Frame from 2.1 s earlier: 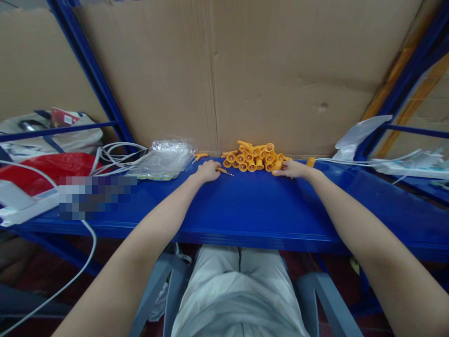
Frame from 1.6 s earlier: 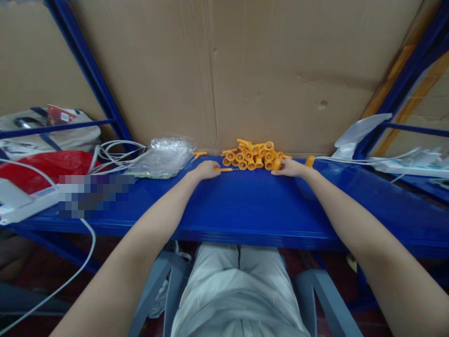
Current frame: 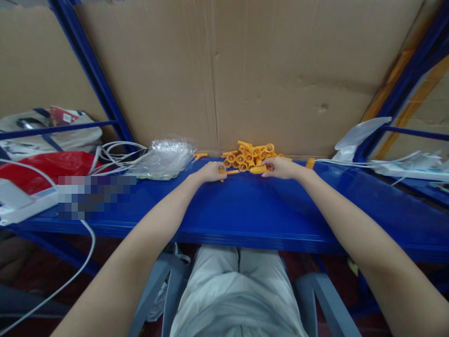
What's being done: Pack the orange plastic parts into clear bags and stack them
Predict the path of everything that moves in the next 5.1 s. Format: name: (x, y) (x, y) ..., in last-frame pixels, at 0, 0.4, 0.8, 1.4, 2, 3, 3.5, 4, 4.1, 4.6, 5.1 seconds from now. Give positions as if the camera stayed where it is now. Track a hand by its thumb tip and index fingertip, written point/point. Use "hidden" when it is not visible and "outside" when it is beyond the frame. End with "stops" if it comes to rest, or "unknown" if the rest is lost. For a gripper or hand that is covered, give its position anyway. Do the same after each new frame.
orange flared plastic sleeve: (259, 169) (259, 168) (257, 169) (253, 168) stops
left hand: (225, 176)/(225, 173) (225, 176)/(226, 173) (226, 176)/(227, 172) (230, 174)/(232, 170) (228, 173)/(230, 168) (229, 171)/(231, 165) (229, 170)/(230, 163) (234, 168)/(230, 162) stops
right hand: (262, 175)/(258, 167) (263, 173)/(259, 166) (261, 175)/(256, 167) (257, 172)/(252, 163) (253, 168)/(251, 163) (256, 156)/(258, 175) (257, 171)/(253, 155) (254, 169)/(252, 161) (254, 169)/(252, 162) (253, 160)/(256, 172) (255, 171)/(252, 160)

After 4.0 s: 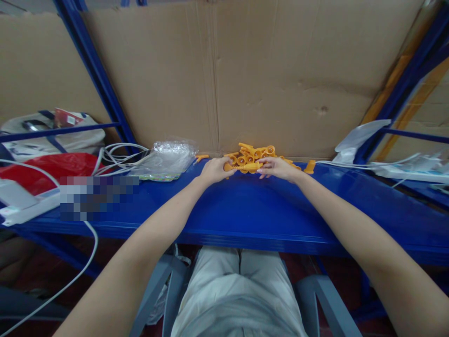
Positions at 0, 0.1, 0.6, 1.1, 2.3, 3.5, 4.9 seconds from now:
orange T-handle corkscrew: (234, 168) (234, 167) (234, 168) (233, 167) (234, 168) (234, 168) (243, 143)
orange flared plastic sleeve: (253, 167) (252, 166) (252, 167) (252, 167) (253, 168) (250, 168) (255, 141)
left hand: (235, 170)/(231, 164) (235, 170)/(231, 164) (235, 170)/(231, 164) (236, 170)/(230, 164) (237, 170)/(232, 165) (236, 170)/(231, 165) (207, 168)/(202, 164)
right hand: (255, 171)/(253, 163) (255, 170)/(253, 164) (254, 162)/(257, 174) (256, 173)/(253, 162) (254, 166)/(258, 171) (251, 166)/(255, 171) (251, 147)/(253, 139)

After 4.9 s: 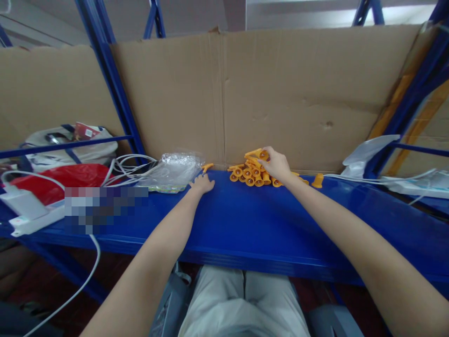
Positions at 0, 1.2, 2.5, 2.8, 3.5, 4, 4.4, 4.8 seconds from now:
orange T-handle corkscrew: (208, 167) (208, 167) (233, 183) (230, 185) (239, 185) (240, 184) stops
orange flared plastic sleeve: (318, 181) (318, 181) (318, 181) (317, 181) (278, 174) (271, 182) (271, 183) (263, 185)
left hand: (213, 180)/(208, 176) (212, 179)/(206, 175) (238, 185)/(236, 190) (224, 183)/(230, 178) (232, 188)/(233, 185) (233, 187)/(234, 183) (234, 188)/(235, 184) (238, 188)/(239, 184)
right hand: (258, 159)/(259, 152) (267, 169)/(264, 156) (312, 181)/(316, 181) (310, 183)/(314, 182) (278, 177)/(272, 170) (272, 185)/(266, 182) (273, 185)/(267, 182) (262, 187)/(257, 183)

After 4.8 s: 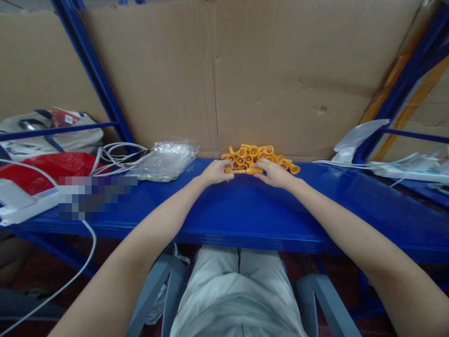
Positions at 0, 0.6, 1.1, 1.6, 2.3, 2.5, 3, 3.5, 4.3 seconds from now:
orange T-handle corkscrew: (235, 171) (233, 167) (234, 168) (234, 167) (234, 167) (234, 167) (234, 166) (238, 162) (280, 150)
orange flared plastic sleeve: (255, 170) (251, 168) (253, 167) (251, 167) (252, 167) (252, 166) (251, 165) (257, 158) (288, 157)
left hand: (231, 175)/(231, 171) (229, 172)/(230, 165) (230, 172)/(231, 166) (230, 171)/(231, 165) (230, 171)/(232, 165) (230, 171)/(232, 165) (230, 171)/(232, 164) (234, 168)/(234, 155) (231, 171)/(232, 174)
right hand: (254, 174)/(249, 170) (254, 168)/(255, 167) (254, 169)/(255, 165) (253, 164)/(255, 170) (254, 161)/(259, 172) (253, 170)/(254, 164) (252, 161)/(258, 171) (258, 154)/(262, 157) (286, 160)/(287, 153)

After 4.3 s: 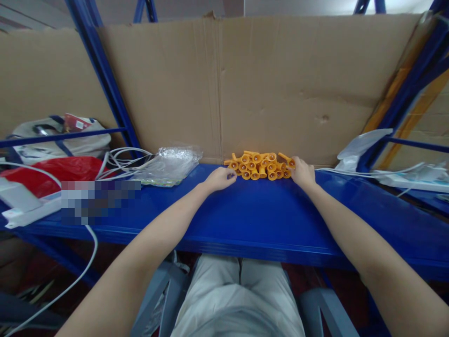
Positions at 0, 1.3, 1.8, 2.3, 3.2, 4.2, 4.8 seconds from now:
clear bag with colorful header: (170, 166) (170, 166) (172, 165) (174, 165) (230, 171) (226, 177) (220, 181)
right hand: (290, 167)/(290, 161) (291, 170)/(293, 160) (292, 169)/(294, 160) (292, 169)/(294, 160) (292, 169)/(293, 159) (271, 162)/(272, 156) (270, 160)/(268, 156)

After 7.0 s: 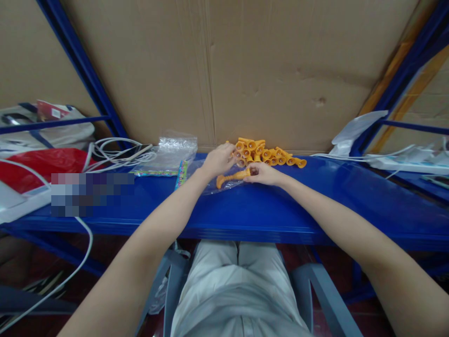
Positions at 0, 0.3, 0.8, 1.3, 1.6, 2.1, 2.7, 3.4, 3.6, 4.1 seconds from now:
clear bag with colorful header: (217, 176) (216, 174) (216, 157) (230, 164) (236, 164) (238, 167) (238, 169) (238, 168) (232, 167) (231, 167)
assembled orange corkscrew: (238, 168) (234, 173) (237, 158) (246, 171) (240, 171) (233, 171) (226, 177) (221, 175) (215, 175) (214, 175)
left hand: (232, 157)/(234, 153) (198, 158)/(189, 149) (194, 149)/(190, 138) (204, 154)/(209, 148) (216, 154)/(219, 150) (223, 159)/(223, 155) (221, 162)/(222, 157) (216, 162)/(218, 157) (208, 161)/(212, 157) (204, 162)/(210, 158)

